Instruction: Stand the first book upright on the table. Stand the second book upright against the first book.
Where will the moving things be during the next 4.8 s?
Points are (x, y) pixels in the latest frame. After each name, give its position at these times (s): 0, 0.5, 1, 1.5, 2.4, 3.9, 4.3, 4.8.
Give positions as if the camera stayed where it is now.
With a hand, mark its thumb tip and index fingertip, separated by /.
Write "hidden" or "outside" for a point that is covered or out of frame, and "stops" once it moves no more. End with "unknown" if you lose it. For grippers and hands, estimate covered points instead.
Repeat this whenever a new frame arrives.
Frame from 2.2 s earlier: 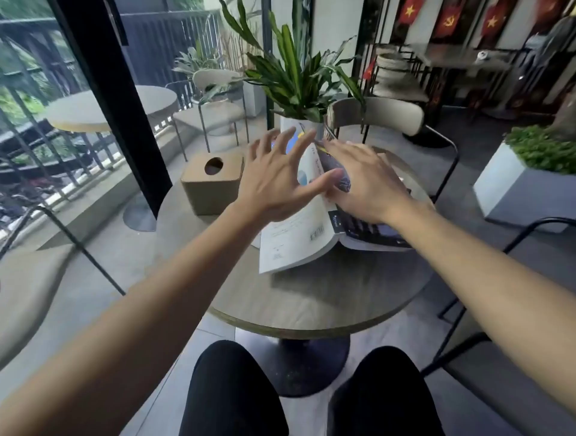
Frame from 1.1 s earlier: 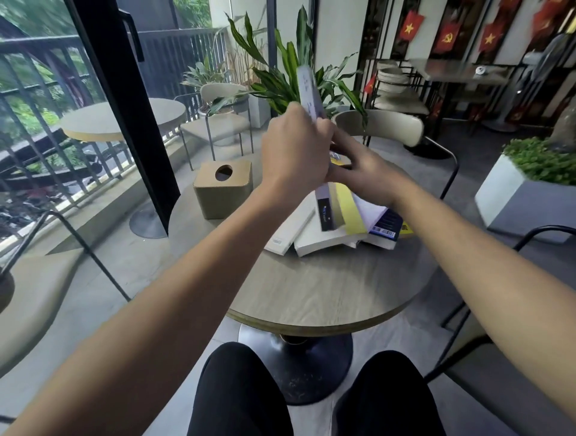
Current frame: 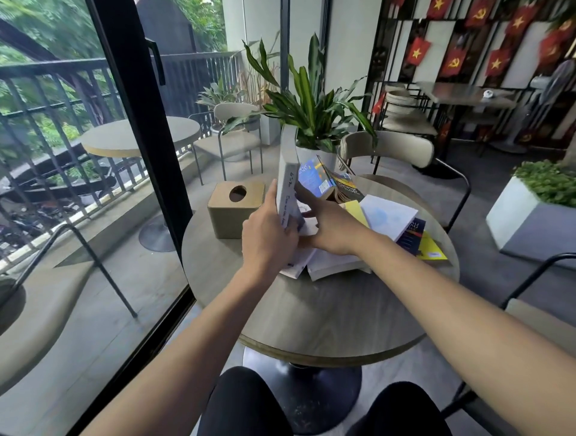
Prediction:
white and black paperback: (288, 184) (290, 188) (288, 187) (294, 189) (293, 193) stops
thin white paperback: (297, 259) (297, 259) (297, 259) (306, 230) (309, 189) (306, 188) (306, 187) (313, 191)
left hand: (285, 211)/(272, 182) (292, 216)/(281, 193) (290, 218)/(278, 192) (295, 217)/(282, 191) (297, 216)/(283, 193) (307, 231)/(284, 202) (306, 232)/(285, 197) (302, 233)/(284, 205)
right hand: (291, 241)/(292, 176) (284, 263)/(290, 201) (301, 223)/(313, 176) (304, 226)/(331, 201) (307, 176)/(313, 149) (291, 208)/(303, 151) (291, 222)/(317, 156) (333, 234)/(347, 203)

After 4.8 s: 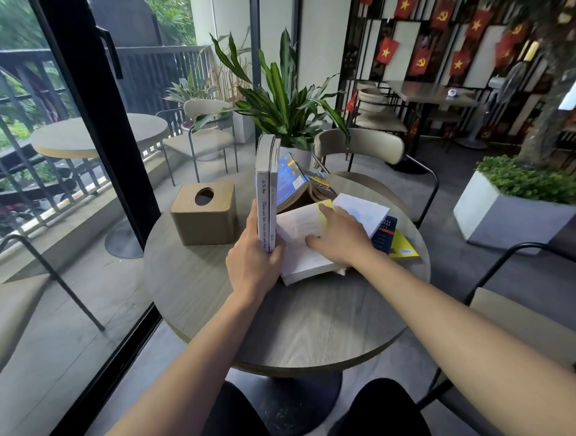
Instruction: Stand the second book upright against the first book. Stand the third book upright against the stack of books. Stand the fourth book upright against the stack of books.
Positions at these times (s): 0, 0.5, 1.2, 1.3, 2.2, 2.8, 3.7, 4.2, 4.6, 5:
white and pale yellow book: (308, 241) (307, 237) (297, 210) (295, 211) (290, 212) stops
pale lavender book: (362, 216) (362, 216) (362, 216) (362, 216) (362, 216) (362, 216) (341, 231) (342, 233) (338, 221) (319, 211)
left hand: (274, 236)/(254, 208) (275, 237)/(259, 205) (275, 240)/(255, 207) (274, 241)/(255, 210) (297, 244)/(256, 198) (295, 248)/(260, 201) stops
right hand: (306, 236)/(320, 203) (311, 211)/(325, 212) (289, 201)/(308, 194) (286, 204)/(303, 195) (267, 238)/(290, 163) (265, 240)/(288, 170) (326, 228)/(368, 203) (336, 221)/(379, 195) (354, 191)/(396, 175) (314, 214)/(319, 222)

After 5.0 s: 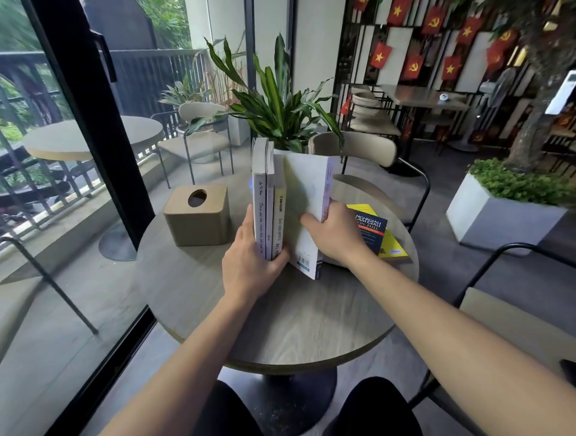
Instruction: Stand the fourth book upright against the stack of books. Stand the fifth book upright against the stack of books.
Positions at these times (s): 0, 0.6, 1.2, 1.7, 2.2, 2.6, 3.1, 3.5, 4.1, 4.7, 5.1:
pale lavender book: (306, 211) (292, 207) (290, 204) (287, 203) (287, 203) (289, 198) (287, 214) (286, 203) (287, 201) stops
left hand: (285, 248)/(253, 208) (285, 246)/(254, 206) (296, 250)/(255, 202) (293, 248)/(256, 206) (291, 248)/(255, 208) (299, 228)/(250, 193) (288, 170)/(272, 129) (266, 132)/(267, 121) (256, 185)/(275, 185) (293, 237)/(258, 197) (294, 236)/(260, 197)
right hand: (303, 215)/(308, 223) (289, 239)/(277, 214) (287, 245)/(280, 205) (280, 241)/(282, 194) (299, 213)/(298, 182) (290, 203)/(292, 182) (288, 188)/(288, 156) (288, 145)/(282, 135) (285, 192)/(276, 181) (286, 215)/(283, 187) (280, 221)/(284, 183)

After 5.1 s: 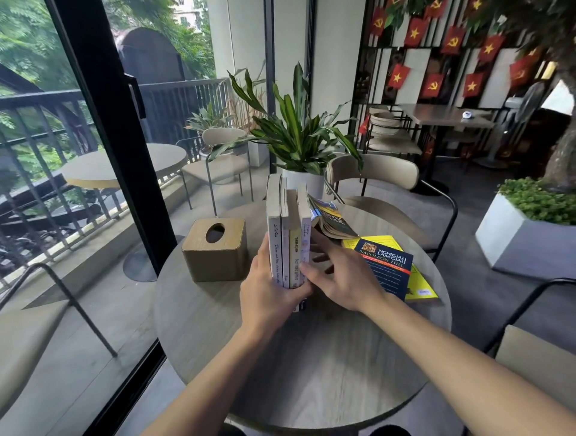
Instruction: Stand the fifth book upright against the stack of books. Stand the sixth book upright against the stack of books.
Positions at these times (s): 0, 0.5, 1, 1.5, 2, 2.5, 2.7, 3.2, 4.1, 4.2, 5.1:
blue book with yellow stripe: (326, 218) (326, 218) (326, 218) (323, 212) (313, 207) (312, 200) (316, 201) (322, 231) (332, 223) (329, 229) (319, 238)
right hand: (299, 263)/(303, 222) (310, 260)/(307, 222) (309, 234)/(327, 206) (301, 225)/(323, 215) (308, 221)/(311, 224) (317, 223)/(320, 223) (326, 224)/(334, 220) (322, 273)/(339, 243) (327, 255)/(327, 253) (322, 269)/(325, 255) (306, 288)/(308, 243)

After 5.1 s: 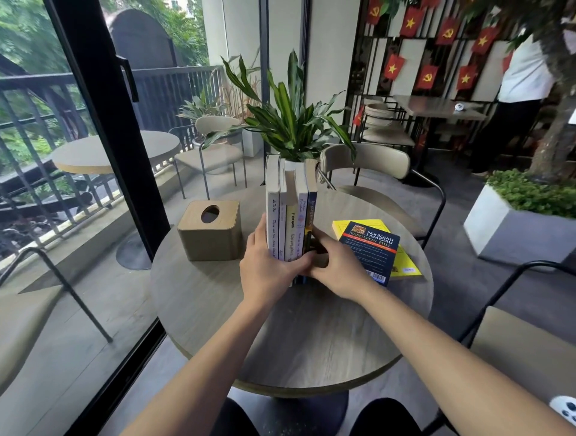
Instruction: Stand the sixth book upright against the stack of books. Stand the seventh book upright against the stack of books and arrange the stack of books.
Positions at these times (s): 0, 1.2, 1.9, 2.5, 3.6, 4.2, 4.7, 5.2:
dark navy book with red band: (367, 253) (359, 254) (332, 222) (321, 229) (318, 227) stops
bright yellow book: (400, 259) (400, 259) (400, 259) (400, 259) (400, 259) (400, 259) (382, 250) (377, 231)
left hand: (312, 251)/(271, 215) (312, 251)/(271, 217) (310, 251)/(272, 216) (309, 252)/(276, 217) (301, 249)/(257, 221) (324, 256)/(266, 226) stops
right hand: (298, 263)/(301, 222) (334, 248)/(393, 244) (324, 229)/(342, 217) (313, 241)/(308, 207) (293, 253)/(319, 209) (348, 257)/(364, 227) (351, 254)/(389, 240) (385, 227)/(393, 225)

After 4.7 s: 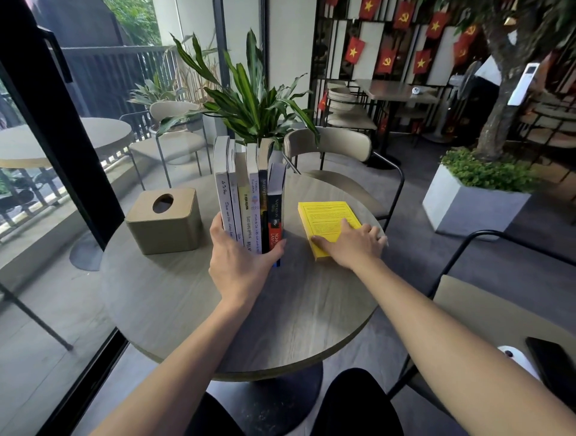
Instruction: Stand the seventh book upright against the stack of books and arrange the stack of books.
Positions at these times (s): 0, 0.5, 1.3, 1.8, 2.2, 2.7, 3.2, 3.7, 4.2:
bright yellow book: (333, 227) (322, 206) (281, 206) (278, 201) (275, 199) stops
tan tissue box: (165, 220) (165, 220) (165, 220) (165, 220) (165, 220) (167, 217) (183, 219) stops
left hand: (283, 239)/(222, 214) (284, 240)/(223, 214) (257, 257)/(220, 202) (254, 250)/(217, 199) (257, 244)/(216, 191) (245, 238)/(220, 194) (243, 244)/(220, 194) (243, 253)/(220, 200) (246, 247)/(222, 202)
right hand: (313, 236)/(349, 219) (342, 206)/(350, 204) (268, 245)/(274, 221) (273, 252)/(273, 219) (268, 250)/(275, 211) (262, 244)/(271, 206) (265, 246)/(272, 206) (262, 241)/(270, 202) (261, 242)/(269, 204)

